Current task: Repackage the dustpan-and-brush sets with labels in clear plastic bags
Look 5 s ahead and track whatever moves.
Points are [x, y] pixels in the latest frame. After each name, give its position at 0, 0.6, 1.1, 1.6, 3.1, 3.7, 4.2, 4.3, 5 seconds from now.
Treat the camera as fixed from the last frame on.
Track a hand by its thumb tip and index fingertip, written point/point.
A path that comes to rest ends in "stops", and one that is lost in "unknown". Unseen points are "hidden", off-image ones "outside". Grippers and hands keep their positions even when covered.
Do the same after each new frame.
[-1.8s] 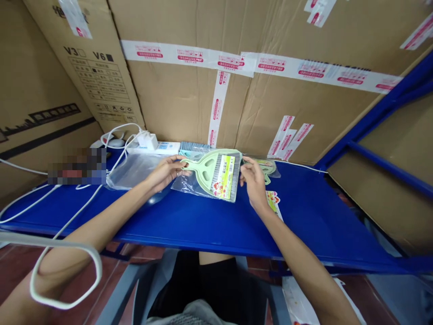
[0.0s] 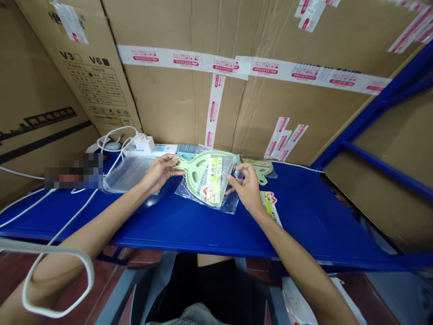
green dustpan-and-brush set in clear bag: [208, 179] [210, 182] [210, 183] [209, 181] [213, 178] [276, 153] [258, 163] stops
left hand: [180, 162]/[178, 160] [181, 163]/[179, 161] [182, 164]/[180, 161] [181, 163]/[179, 161] [185, 170]/[182, 166] [187, 176]/[192, 171] [192, 178]/[195, 175] stops
right hand: [227, 176]/[238, 172] [231, 173]/[229, 172] [229, 177]/[224, 174] [231, 176]/[228, 175] [227, 176]/[230, 173] [283, 146]/[277, 143] [262, 152]/[258, 154] [261, 151]/[258, 152] [258, 178]/[256, 173]

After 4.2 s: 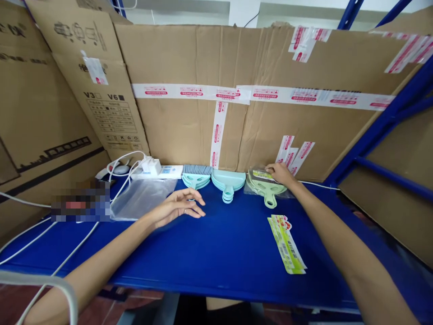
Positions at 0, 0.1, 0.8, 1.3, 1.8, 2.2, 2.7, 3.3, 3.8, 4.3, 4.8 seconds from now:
light blue dustpan: [228, 181] [228, 181] [228, 181] [228, 181] [225, 181] [224, 177] [241, 212] [227, 239] [250, 240] [242, 234] [244, 233]
light blue dustpan: hidden hidden hidden hidden hidden [221, 183] [209, 220] [190, 243] [196, 238] [190, 232] [191, 232]
left hand: [197, 204]/[200, 200] [197, 204]/[200, 200] [196, 203]/[198, 201] [190, 194]/[189, 193] [192, 198]/[192, 196] [193, 199]/[194, 196] [191, 192]/[191, 187] [198, 208]/[202, 207] [196, 225]/[203, 217] [192, 220]/[202, 218] [194, 221]/[201, 215]
right hand: [269, 170]/[264, 171] [267, 169]/[264, 169] [267, 199]/[264, 193] [259, 191]/[259, 183] [225, 198]/[227, 199] [231, 180]/[231, 186] [236, 264]/[230, 262] [228, 305]/[224, 299] [247, 293]/[240, 292] [253, 238]/[249, 235] [237, 224]/[232, 210]

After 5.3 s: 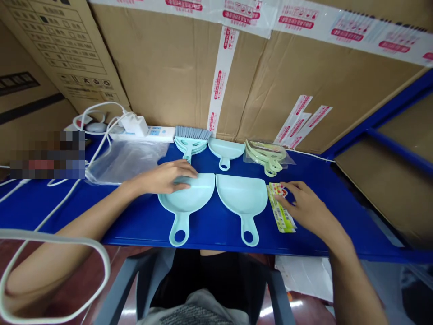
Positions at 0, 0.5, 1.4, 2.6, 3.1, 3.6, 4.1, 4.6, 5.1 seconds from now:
light blue hand brush: [191, 142] [191, 142] [191, 142] [189, 138] [194, 125] [165, 170] [174, 191] [200, 171] [243, 196]
light blue hand brush: hidden hidden hidden hidden hidden [178, 177] [181, 195] [182, 189] [182, 189]
left hand: [191, 186]/[198, 181] [191, 185]/[199, 181] [192, 184]/[201, 181] [165, 143]/[168, 148] [173, 151]/[176, 155] [178, 159]/[182, 154] [166, 146]/[173, 145] [166, 146]/[174, 145] [168, 149]/[176, 148]
right hand: [278, 191]/[280, 182] [278, 193]/[276, 184] [242, 179]/[239, 172] [183, 153]/[181, 147] [195, 129]/[191, 129] [177, 209]/[171, 199] [165, 240]/[175, 219] [221, 212]/[210, 202] [241, 233]/[240, 211]

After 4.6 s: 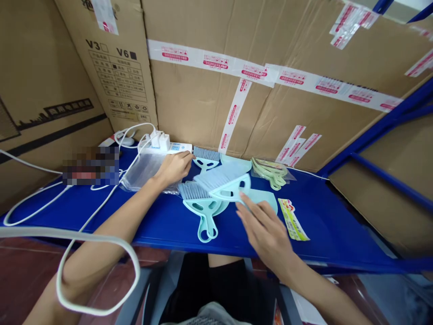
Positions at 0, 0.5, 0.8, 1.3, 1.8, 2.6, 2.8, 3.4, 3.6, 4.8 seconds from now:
light blue hand brush: [225, 182] [256, 205] stops
light blue hand brush: [201, 200] [201, 200] [201, 200] [201, 200] [201, 200] [202, 197] [205, 199] [208, 199] stops
right hand: [243, 216]/[234, 207] [256, 238]/[255, 218] [263, 239]/[258, 212] [275, 235]/[256, 216] [274, 233]/[255, 216] [206, 236]/[202, 211] [199, 241]/[203, 212] [199, 237]/[204, 209] [205, 230]/[207, 209] [203, 227]/[208, 211]

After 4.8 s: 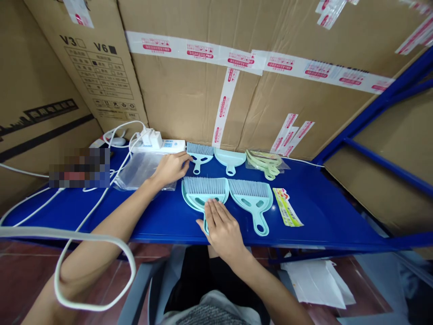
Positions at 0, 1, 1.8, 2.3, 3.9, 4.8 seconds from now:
yellow-green paper label: [288, 208] [288, 208] [288, 208] [288, 208] [300, 202] [221, 183]
left hand: [187, 162]/[192, 162] [192, 167]/[197, 168] [216, 208]/[228, 184] [216, 207]/[224, 189] [215, 186]/[216, 182] [214, 178]/[217, 177]
right hand: [199, 221]/[203, 205] [186, 234]/[196, 208] [249, 212]/[241, 201] [261, 214]/[254, 206] [296, 189]/[295, 189] [232, 181]/[231, 179]

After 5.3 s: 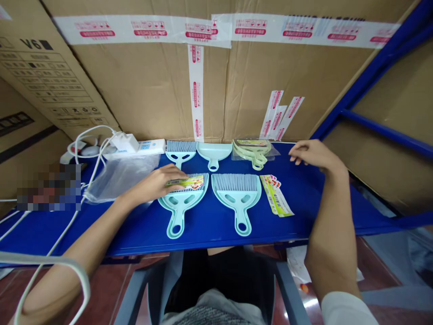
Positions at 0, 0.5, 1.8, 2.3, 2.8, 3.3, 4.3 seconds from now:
yellow-green paper label: [277, 195] [278, 196] [232, 177] [232, 177] [232, 182] stops
right hand: [284, 154]/[287, 155] [271, 180]/[275, 179] [235, 183]/[226, 167] [239, 182]/[224, 165] [239, 188]/[223, 168] [241, 187]/[226, 169] [236, 188]/[224, 172]

